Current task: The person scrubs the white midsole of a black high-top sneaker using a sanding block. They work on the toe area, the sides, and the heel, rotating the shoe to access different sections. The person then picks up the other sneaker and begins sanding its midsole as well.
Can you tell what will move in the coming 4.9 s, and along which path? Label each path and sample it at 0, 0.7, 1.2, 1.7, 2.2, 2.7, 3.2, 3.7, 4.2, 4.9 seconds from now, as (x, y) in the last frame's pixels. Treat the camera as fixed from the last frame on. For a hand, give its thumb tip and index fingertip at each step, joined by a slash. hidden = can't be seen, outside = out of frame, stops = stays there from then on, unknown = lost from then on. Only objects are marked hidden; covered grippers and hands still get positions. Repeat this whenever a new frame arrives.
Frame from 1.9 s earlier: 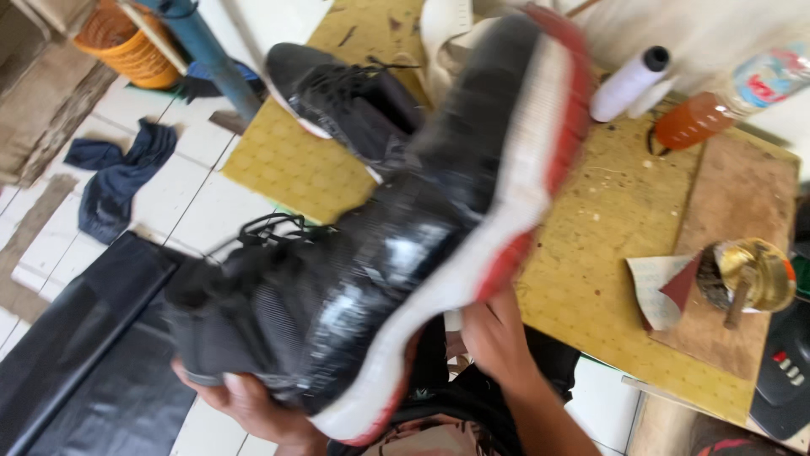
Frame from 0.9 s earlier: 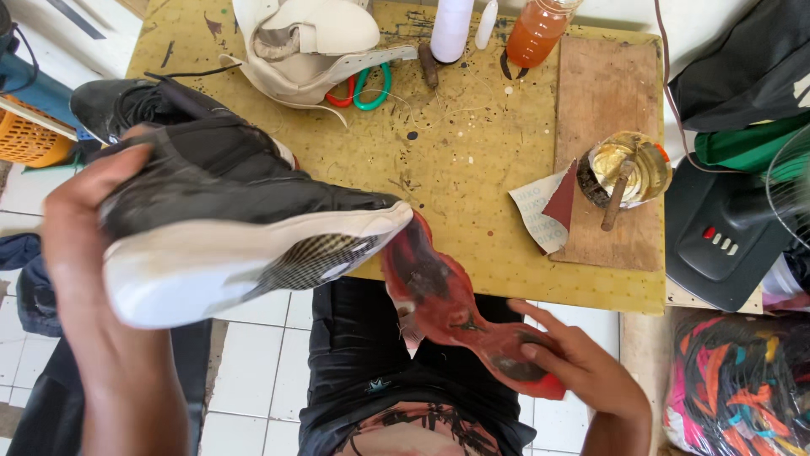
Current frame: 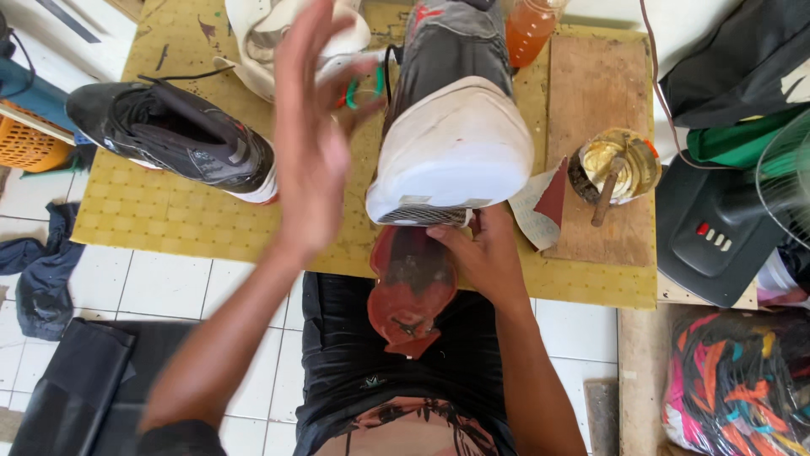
black high-top sneaker with loose red outsole: (449, 133) (320, 111) (351, 123) (382, 171) (396, 177) stops
piece of reddish-brown sandpaper: (543, 206) (536, 204) (515, 210) (503, 220) (490, 278) (477, 296) (485, 305) (447, 330) (447, 340) (449, 347)
left hand: (345, 124)/(319, 19) (322, 146)/(319, 149) (373, 186)/(382, 181) (261, 218)/(255, 182) (459, 312)/(418, 236) (444, 279)/(459, 262) (430, 313)/(461, 287) (422, 311)/(450, 313) (450, 336)/(442, 305) (448, 334)/(451, 316)
right hand: (434, 232)/(447, 198) (523, 246)/(525, 227) (534, 250)/(540, 224) (514, 249)/(537, 229) (531, 275)/(547, 275) (519, 289)/(513, 269) (534, 292)/(491, 282) (491, 321)/(468, 298) (493, 333)/(463, 308) (485, 341)/(472, 318)

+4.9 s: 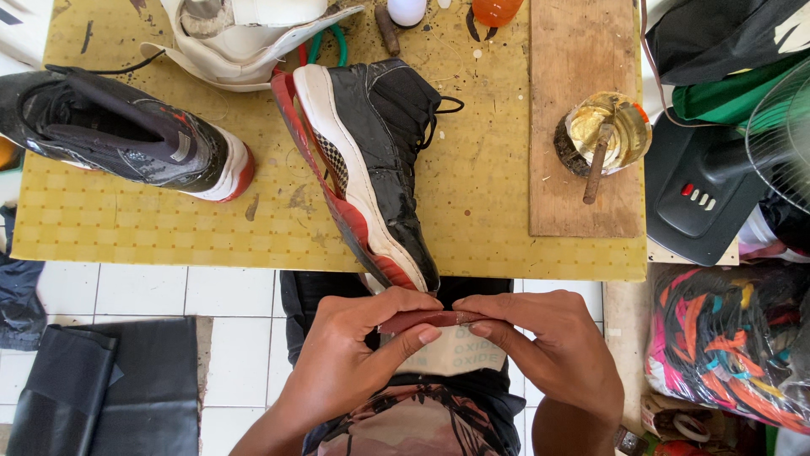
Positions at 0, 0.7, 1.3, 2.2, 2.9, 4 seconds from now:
piece of reddish-brown sandpaper: (439, 339) (444, 347) (451, 337) (445, 317) (432, 354) (438, 268)
left hand: (437, 335)/(440, 314) (442, 342)/(450, 326) (433, 326)/(438, 314) (445, 334)/(457, 294) (433, 355)/(449, 344) (337, 127)/(269, 85)
right hand: (477, 335)/(462, 310) (463, 350)/(457, 325) (470, 330)/(457, 305) (472, 335)/(470, 332) (448, 373)/(455, 317) (454, 280)/(430, 290)

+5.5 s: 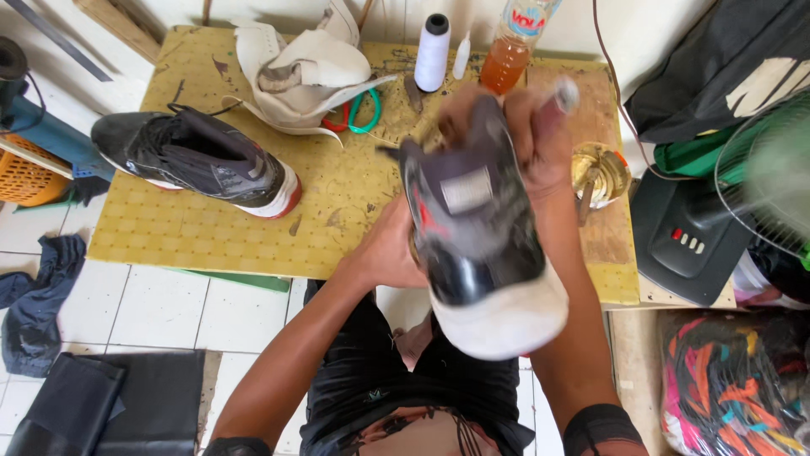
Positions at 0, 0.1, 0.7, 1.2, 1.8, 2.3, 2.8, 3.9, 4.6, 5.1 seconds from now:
black high-top sneaker with loose red outsole: (481, 228) (460, 207) (412, 124) (416, 130) (431, 135) (432, 136) (439, 138) (447, 140) (444, 145) (480, 151)
piece of reddish-brown sandpaper: (552, 111) (532, 91) (447, 250) (439, 240) hidden hidden hidden (447, 235) hidden hidden
left hand: (459, 276)/(451, 195) (454, 270)/(425, 182) (431, 192)/(337, 136) (418, 215)/(374, 137) (421, 217)/(386, 168) (417, 214)/(390, 177) (427, 218)/(396, 181) (421, 243)/(417, 168) (414, 248)/(411, 179) (421, 258)/(418, 190)
right hand: (558, 104)/(522, 160) (543, 88)/(514, 110) (469, 275)/(450, 255) (451, 258)/(439, 243) (448, 238)/(443, 235) (438, 227)/(435, 232) (451, 252)/(444, 248) (460, 243)/(455, 238) (426, 243)/(419, 242) (444, 255)/(442, 259)

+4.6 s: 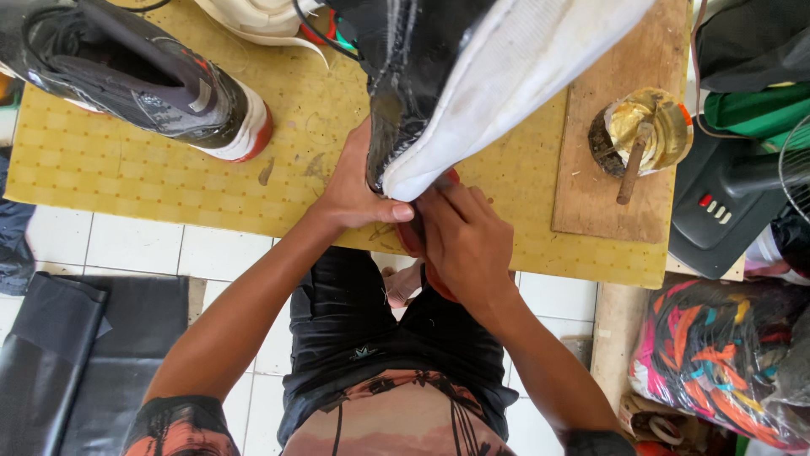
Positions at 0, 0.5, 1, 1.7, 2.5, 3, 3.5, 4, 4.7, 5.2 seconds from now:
black high-top sneaker with loose red outsole: (462, 76) (510, 89) (530, 130) (570, 91) (558, 75) (569, 102) (558, 97) (575, 112) (568, 89) (568, 75)
left hand: (412, 215)/(414, 122) (419, 229)/(422, 138) (419, 251)/(428, 160) (431, 194)/(471, 102) (428, 188)/(457, 102) (425, 204)/(448, 108) (436, 204)/(457, 105) (434, 210)/(461, 110) (439, 201)/(462, 111) (436, 192)/(455, 104)
right hand: (426, 208)/(418, 204) (447, 223)/(444, 225) (426, 257)/(421, 248) (428, 228)/(417, 204) (422, 205)/(412, 193) (431, 239)/(414, 226) (446, 220)/(433, 213) (420, 207)/(407, 195) (425, 211)/(417, 192) (423, 203)/(418, 188)

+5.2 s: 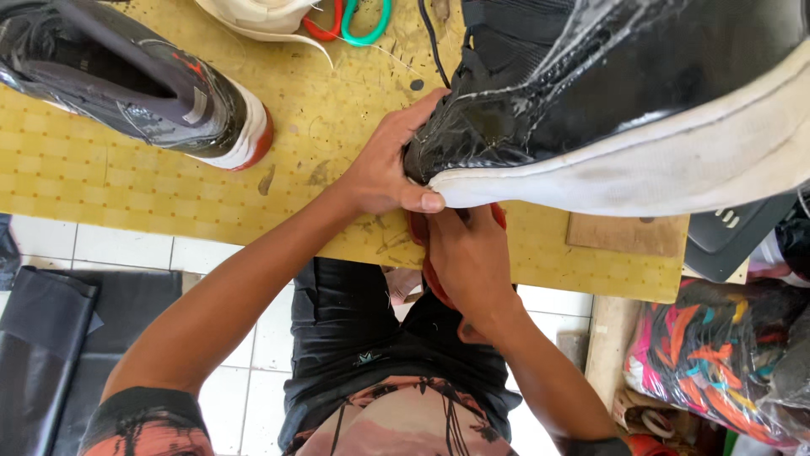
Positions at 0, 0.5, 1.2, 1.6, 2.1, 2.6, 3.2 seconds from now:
black high-top sneaker with loose red outsole: (607, 95) (615, 121) (614, 127) (619, 116) (623, 125) (615, 141) (621, 140)
left hand: (456, 216)/(477, 118) (462, 229)/(481, 125) (457, 232)/(482, 137) (451, 211)/(485, 121) (462, 235)/(488, 135) (459, 233)/(478, 140) (471, 243)/(485, 138)
right hand: (434, 215)/(429, 199) (434, 249)/(421, 231) (439, 262)/(422, 247) (433, 241)/(418, 213) (440, 233)/(428, 215) (450, 265)/(423, 244) (473, 218)/(473, 217)

